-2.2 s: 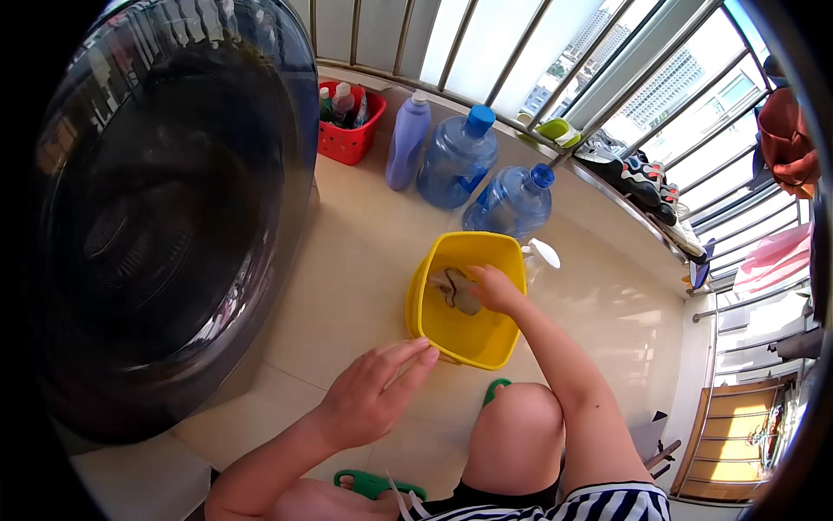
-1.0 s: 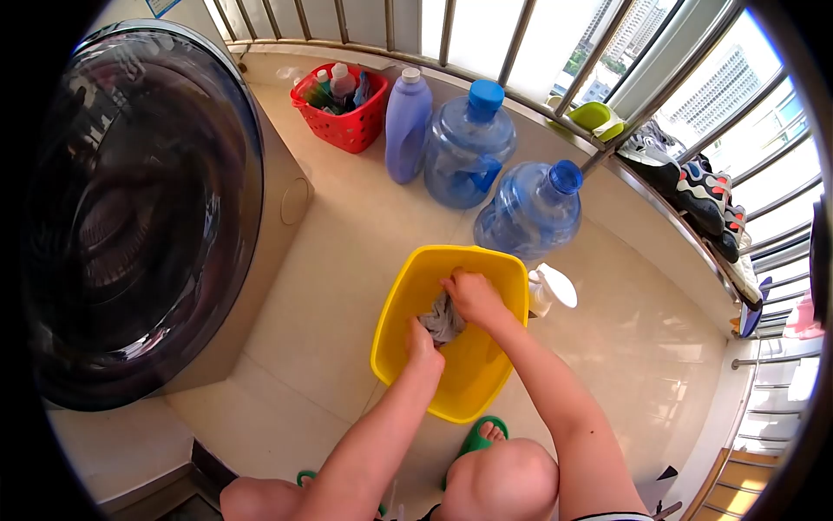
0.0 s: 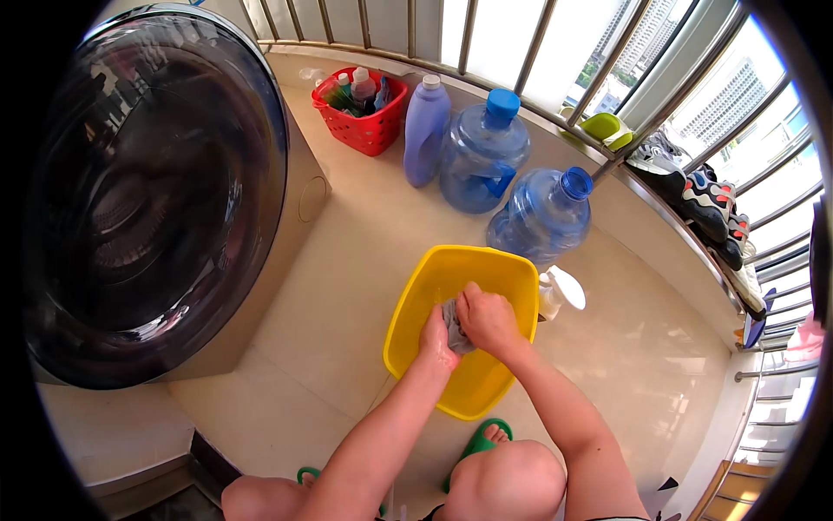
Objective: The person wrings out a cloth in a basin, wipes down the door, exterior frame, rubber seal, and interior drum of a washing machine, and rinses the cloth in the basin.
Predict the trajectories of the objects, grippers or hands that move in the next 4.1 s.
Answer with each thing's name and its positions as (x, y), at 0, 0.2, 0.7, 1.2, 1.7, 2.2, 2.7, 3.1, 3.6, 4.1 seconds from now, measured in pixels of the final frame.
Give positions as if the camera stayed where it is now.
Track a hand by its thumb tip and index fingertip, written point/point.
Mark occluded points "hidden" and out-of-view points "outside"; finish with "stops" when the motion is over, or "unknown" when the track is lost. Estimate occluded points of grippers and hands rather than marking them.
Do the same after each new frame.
grey cloth: (456, 328) (449, 313) (441, 326) (454, 326) (443, 335) (457, 329) (443, 331) (466, 328) (483, 325) (475, 339)
left hand: (441, 298)/(457, 296) (419, 304)/(433, 301) (419, 305)/(440, 304) (427, 315)/(441, 310) (423, 314)/(443, 310) (431, 312)/(443, 308) (419, 316)/(435, 311) (442, 316)/(460, 311) (454, 316)/(469, 322) (459, 323)/(467, 330)
right hand: (464, 291)/(474, 292) (470, 301)/(475, 293) (445, 345)/(450, 337) (468, 297)/(474, 298) (452, 341)/(452, 330) (470, 301)/(476, 294) (469, 331)/(457, 317) (451, 326)/(460, 308) (488, 287)/(482, 294) (492, 288)/(486, 316)

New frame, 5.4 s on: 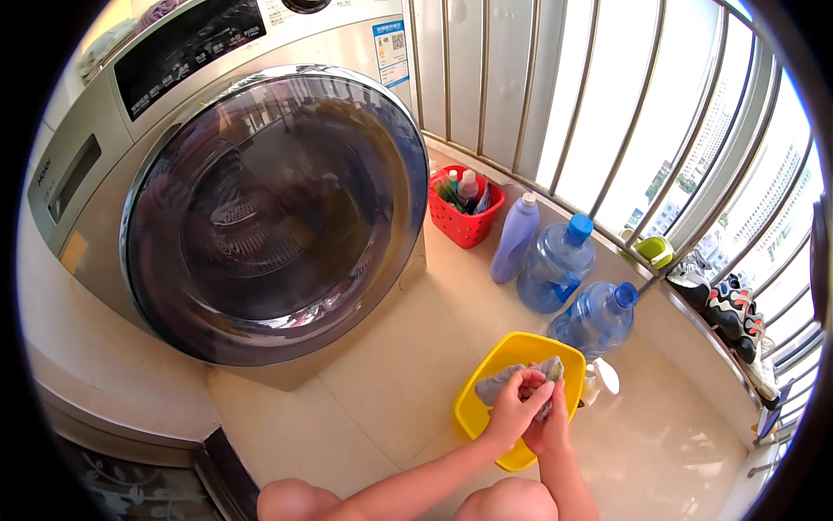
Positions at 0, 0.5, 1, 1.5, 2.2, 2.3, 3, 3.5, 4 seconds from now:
grey cloth: (518, 383) (517, 351) (439, 132) (496, 170) (583, 385) (617, 393) hidden hidden hidden
round washing machine door: (276, 215) (276, 215) (284, 224) (299, 235) (341, 334) (363, 346) stops
yellow plastic basin: (519, 400) (519, 400) (519, 400) (519, 400) (519, 400) (519, 400) (520, 402) (531, 403) (574, 390)
white spray bottle: (599, 382) (599, 382) (599, 382) (599, 382) (599, 382) (599, 382) (596, 379) (629, 383) (636, 377)
left hand: (541, 380)/(541, 378) (492, 353)/(504, 327) (374, 354)/(375, 336) (334, 348)/(339, 327) (387, 455)/(375, 447) (463, 498)/(497, 501) (470, 419)/(449, 402) (481, 435)/(476, 415) (539, 434)/(526, 416)
right hand: (562, 377)/(530, 368) (513, 342)/(503, 338) (428, 124)/(425, 127) (472, 175)/(472, 179) (562, 402)/(574, 381) (601, 402)/(604, 390) (581, 394)/(603, 377) (621, 391)/(637, 382) (628, 386)/(643, 375)

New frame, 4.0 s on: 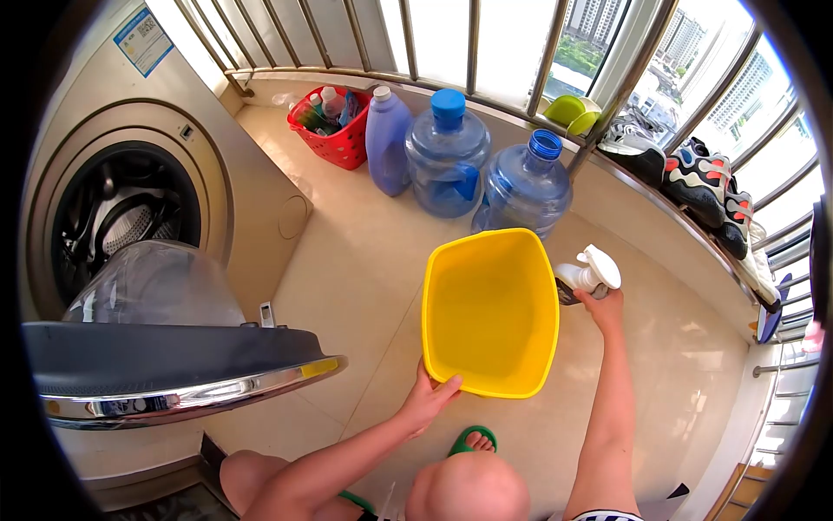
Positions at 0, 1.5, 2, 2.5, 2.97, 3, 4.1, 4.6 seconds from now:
grey cloth: hidden (212, 306) outside outside hidden hidden hidden hidden
round washing machine door: (169, 352) (147, 388) (147, 490) (166, 514) (168, 519) outside (160, 517) outside
left hand: (456, 375)/(440, 352) (353, 422)/(342, 385) outside/(251, 515) outside outside outside unknown
right hand: (577, 290)/(596, 272) (207, 353)/(188, 335) outside outside unknown

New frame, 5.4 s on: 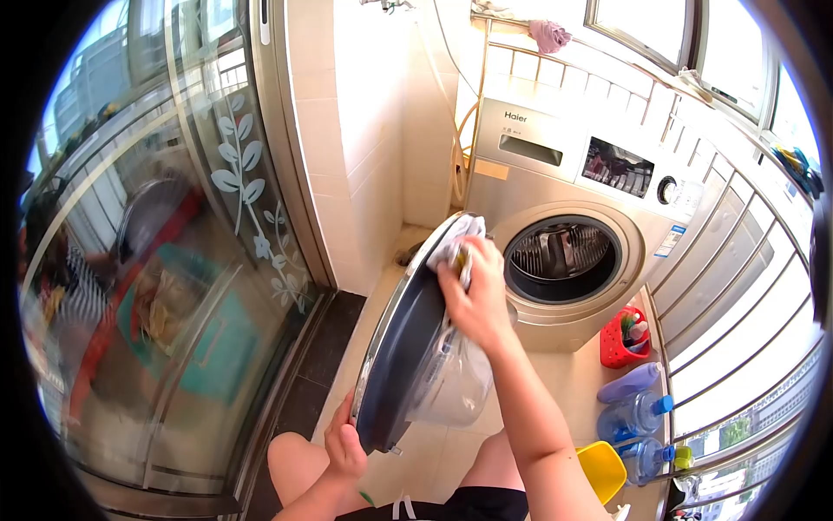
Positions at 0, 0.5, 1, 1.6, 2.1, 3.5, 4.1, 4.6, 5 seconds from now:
grey cloth: (457, 245) (464, 227) (386, 369) (457, 344) (455, 341) (400, 369) (450, 345) (466, 296) (482, 311)
round washing machine door: (416, 341) (421, 337) (430, 321) (424, 327) (426, 323) (405, 311) (397, 310) (392, 310) (389, 311)
left hand: (344, 423)/(349, 386) (343, 421)/(348, 385) (314, 434)/(338, 387) (347, 428)/(342, 390) (349, 425)/(346, 387) (313, 394)/(316, 360) (292, 384)/(293, 353) (284, 384)/(284, 350) (280, 383)/(276, 353)
right hand: (445, 268)/(454, 249) (455, 240)/(462, 231) (389, 410)/(378, 390) (441, 387)/(447, 351) (437, 393)/(445, 353) (403, 416)/(392, 381) (428, 395)/(432, 352) (464, 318)/(463, 280) (492, 301)/(469, 300)

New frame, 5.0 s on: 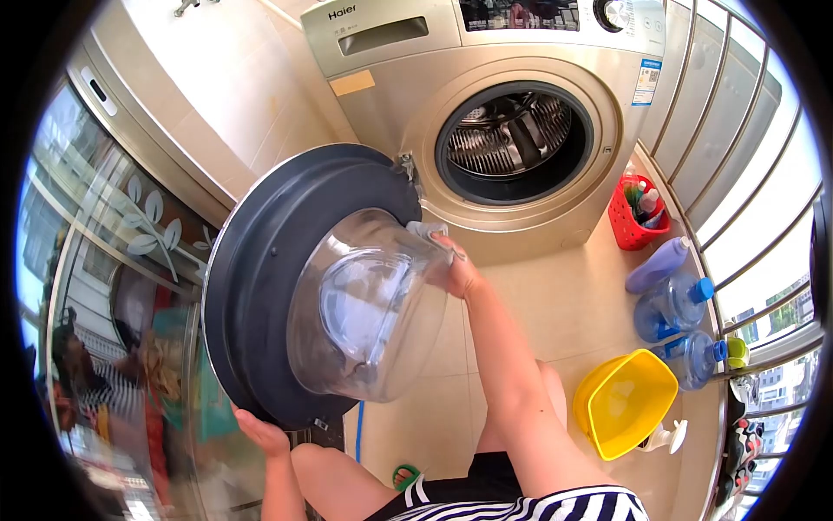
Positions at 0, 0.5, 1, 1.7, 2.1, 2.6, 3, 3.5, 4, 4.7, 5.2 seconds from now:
grey cloth: (431, 245) (419, 370) (409, 276) (433, 345) (448, 303) (374, 390) (299, 375) (356, 355) (351, 400) (340, 384) (302, 330)
round washing machine door: (319, 289) (318, 287) (316, 287) (312, 289) (294, 298) (273, 306) (261, 312) (251, 334) (248, 344) (254, 339) (268, 312)
left hand: (234, 409)/(230, 378) (234, 408)/(232, 377) (237, 410)/(232, 376) (233, 411)/(230, 378) (228, 407)/(231, 371) (224, 392)/(230, 359) (231, 386)/(235, 360) (233, 386)/(230, 365) stops
right hand: (436, 229)/(414, 236) (427, 356)/(393, 346) (380, 303)/(414, 265) (417, 357)/(421, 345) (444, 282)/(420, 272) (379, 372)/(359, 360) (328, 371)/(300, 354) (361, 382)/(365, 338) (363, 401)/(349, 390) (360, 399)/(352, 387) (327, 315)/(291, 296)

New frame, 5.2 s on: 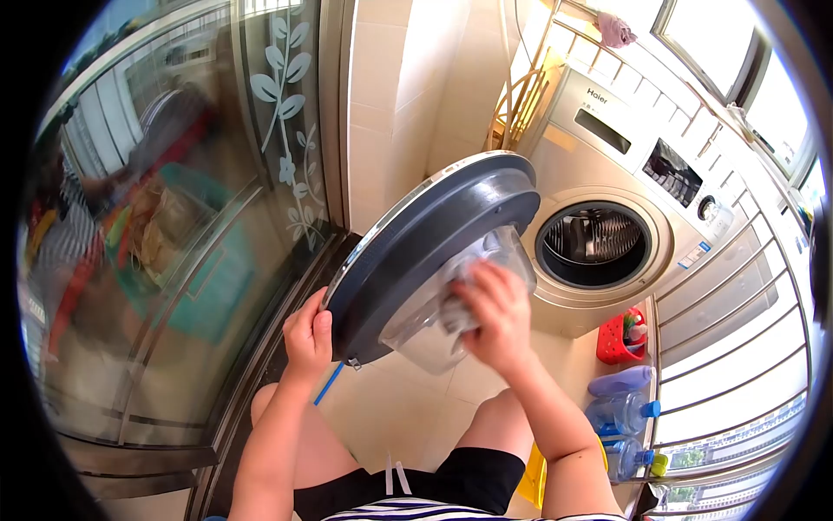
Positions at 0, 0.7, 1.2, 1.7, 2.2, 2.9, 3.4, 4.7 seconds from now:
grey cloth: (461, 294) (526, 246) (486, 313) (546, 199) (541, 180) (664, 242) (635, 216) (669, 269)
round washing machine door: (432, 260) (411, 259) (394, 251) (397, 251) (397, 251) (366, 226) (352, 215) (393, 214)
left hand: (329, 307)/(324, 284) (298, 310)/(286, 290) (287, 304)/(282, 278) (286, 306)/(283, 278) (283, 301)/(273, 279) (249, 239)/(238, 227) (259, 202)/(252, 209) (456, 327)/(460, 324)
right hand: (490, 294)/(484, 263) (523, 248)/(513, 248) (504, 297)/(484, 291) (546, 214)/(553, 192) (545, 186)/(542, 175) (661, 233)/(667, 233) (625, 226)/(638, 205) (668, 260)/(676, 264)

